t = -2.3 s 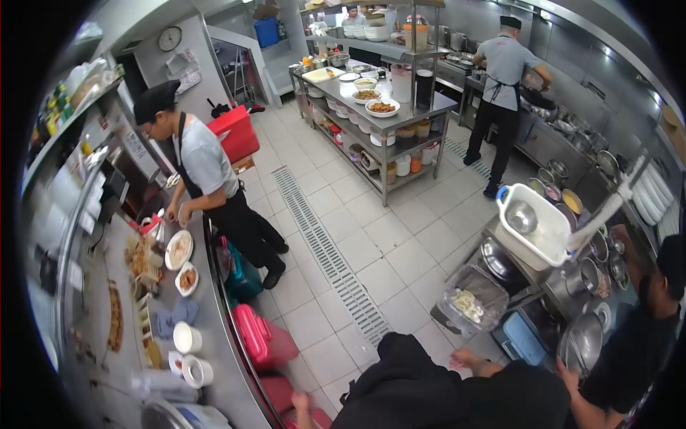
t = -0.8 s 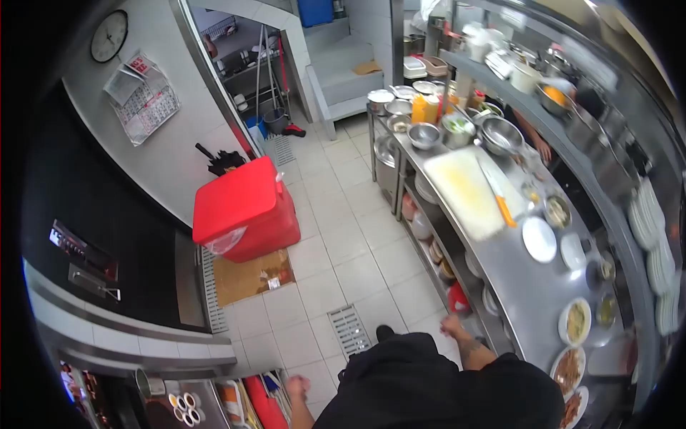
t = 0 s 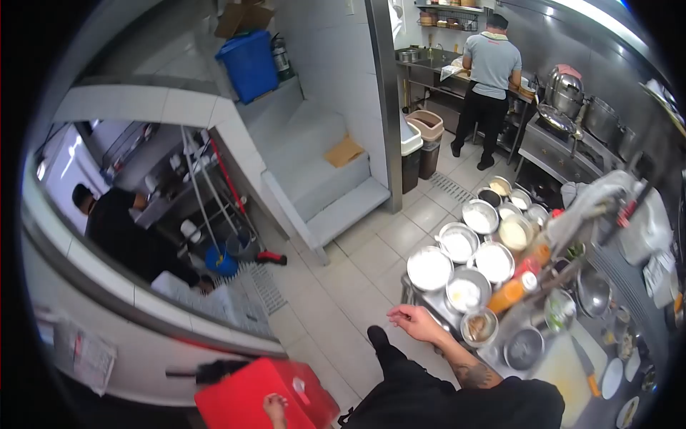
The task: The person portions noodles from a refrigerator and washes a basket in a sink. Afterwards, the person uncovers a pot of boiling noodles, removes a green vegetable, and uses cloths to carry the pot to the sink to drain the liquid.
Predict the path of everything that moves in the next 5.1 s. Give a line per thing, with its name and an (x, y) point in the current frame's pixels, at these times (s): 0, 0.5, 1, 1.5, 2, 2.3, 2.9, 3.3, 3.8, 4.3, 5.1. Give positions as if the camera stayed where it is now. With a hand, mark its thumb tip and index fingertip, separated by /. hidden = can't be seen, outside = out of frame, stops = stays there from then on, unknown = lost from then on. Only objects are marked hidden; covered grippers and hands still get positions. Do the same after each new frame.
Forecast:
left hand: (276, 396)/(279, 397) (329, 211)/(330, 215) (394, 119)/(394, 120) (446, 103)/(445, 105) (459, 102)/(459, 103) (450, 104)/(449, 106) (448, 101)/(447, 103) (450, 100)/(450, 102) (449, 103)/(449, 105) (455, 102)/(455, 103) (487, 111)/(487, 112)
right hand: (396, 318)/(391, 315) (410, 117)/(408, 115) (444, 98)/(444, 97) (495, 82)/(496, 82) (496, 90)/(498, 91) (494, 88)/(494, 88) (481, 78)/(479, 77) (478, 74)/(476, 73) (491, 76)/(489, 75) (501, 79)/(500, 79) (467, 98)/(473, 100)

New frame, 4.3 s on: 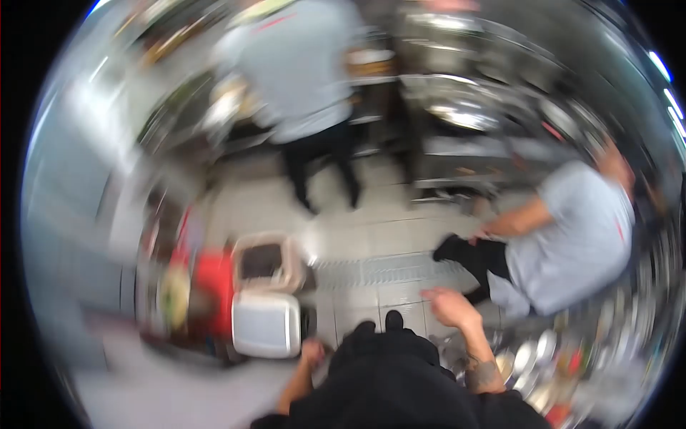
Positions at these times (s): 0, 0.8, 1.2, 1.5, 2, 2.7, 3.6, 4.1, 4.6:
left hand: (320, 343)/(323, 348) (411, 335)/(411, 334) (436, 412)/(435, 412) outside/(442, 427) outside outside outside outside outside
right hand: (441, 304)/(430, 292) outside outside outside outside outside outside outside outside

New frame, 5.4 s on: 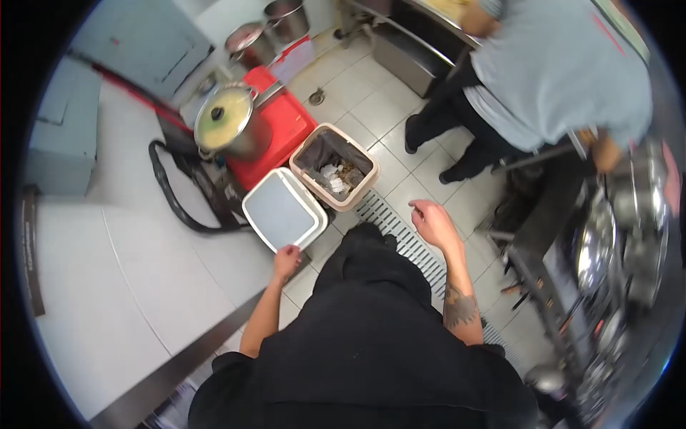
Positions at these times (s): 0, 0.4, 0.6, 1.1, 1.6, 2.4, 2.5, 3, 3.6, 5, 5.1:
glass pot lid with black knob: (223, 118) (223, 118) (229, 112) (234, 110) (231, 146) (351, 147) (351, 140) (368, 130) (389, 132) (415, 124) (410, 123)
green leafy vegetable: (207, 120) (207, 120) (207, 120) (207, 120) (207, 120) (207, 120) (207, 120) (230, 116) (261, 112) (253, 123) (255, 127)
left hand: (297, 248)/(299, 249) (256, 172)/(257, 173) (227, 129)/(219, 131) (242, 138)/(234, 144) (247, 184)/(239, 198) (374, 162)/(371, 181) (374, 156)/(370, 174) (391, 141)/(387, 158) (409, 139)/(407, 157) (429, 125)/(431, 142) (425, 123)/(426, 139)
right hand: (417, 212)/(414, 203) (399, 110)/(394, 109) (374, 86)/(368, 87) (332, 52)/(329, 55) (280, 73)/(280, 75) (249, 105)/(251, 105) (247, 104)/(248, 105) (252, 135)/(253, 139) (251, 132)/(252, 131) (243, 124)/(244, 124) (243, 128)/(244, 130)

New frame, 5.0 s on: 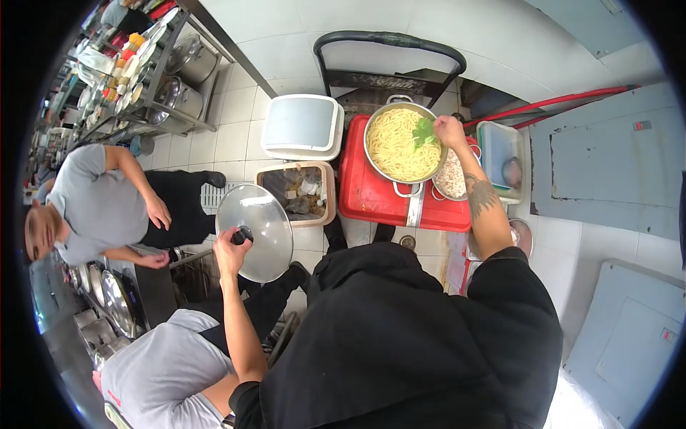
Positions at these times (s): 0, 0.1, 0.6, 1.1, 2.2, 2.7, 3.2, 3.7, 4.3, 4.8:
glass pot lid with black knob: (254, 233) (258, 231) (282, 235) (300, 219) (407, 141) (404, 148) (434, 99) stops
green leafy vegetable: (423, 133) (423, 132) (423, 139) (446, 126) (529, 211) (507, 179) (451, 223) (216, 305) (157, 334) (113, 286)
left hand: (247, 242)/(237, 230) (249, 241)/(241, 229) (269, 248)/(262, 232) (290, 226)/(282, 208) (404, 145)/(403, 133) (407, 149)/(406, 141) (384, 218)/(379, 211) (259, 266)/(253, 255) (201, 316)/(199, 310) (135, 299)/(133, 300)
right hand: (436, 126)/(437, 127) (436, 125)/(436, 124) (431, 133)/(431, 132) (444, 129)/(446, 122) (519, 209)/(523, 205) (503, 175)/(506, 168) (465, 187)/(463, 183) (253, 245)/(252, 238) (170, 300)/(169, 301) (142, 269)/(144, 273)

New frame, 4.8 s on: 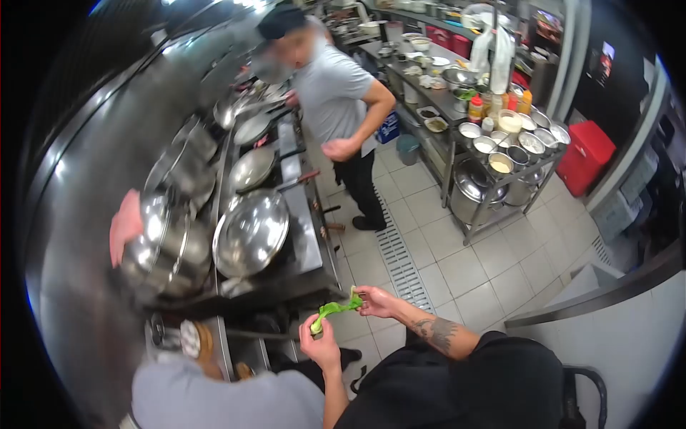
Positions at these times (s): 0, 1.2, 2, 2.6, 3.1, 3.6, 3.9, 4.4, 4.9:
green leafy vegetable: (338, 308) (460, 77) (466, 72) hidden hidden hidden hidden hidden hidden
left hand: (323, 321)/(318, 318) (384, 146)/(381, 145) (392, 206)/(392, 210) (460, 249)/(463, 255) (536, 273)/(535, 275) (545, 296)/(544, 296) (537, 359)/(536, 360) outside outside
right hand: (355, 290)/(352, 296) (461, 70)/(458, 73) (464, 70)/(465, 72) (431, 99)/(427, 100) (443, 190)/(431, 200) (467, 300)/(459, 315) (452, 411)/(447, 422) outside unknown

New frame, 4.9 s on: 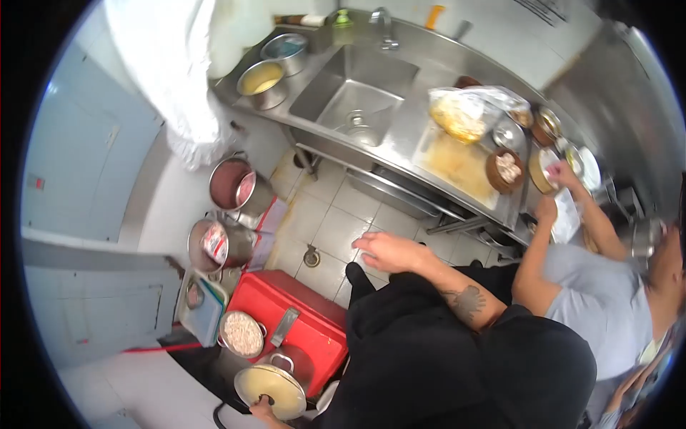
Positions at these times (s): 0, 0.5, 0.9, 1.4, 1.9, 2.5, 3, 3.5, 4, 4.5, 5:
glass pot lid with black knob: (270, 393) (215, 357) (324, 103) (362, 134) hidden hidden hidden hidden (373, 102) hidden hidden
left hand: (265, 396)/(262, 404) (213, 370)/(202, 368) (312, 106)/(307, 98) (366, 130)/(359, 123) (359, 187)/(352, 185) (365, 377)/(351, 366) (361, 348)/(356, 336) (414, 229)/(418, 225) (357, 179)/(359, 172) (506, 230)/(510, 234) (553, 334)/(554, 336)
right hand: (368, 258)/(362, 250) (359, 203)/(350, 195) (420, 131)/(414, 121) (453, 153)/(449, 146) (381, 165)/(377, 167) (284, 385)/(289, 381) (299, 412)/(300, 406) (301, 358)/(303, 356) (374, 345)/(378, 345) (498, 278)/(500, 282) (551, 346)/(553, 346)

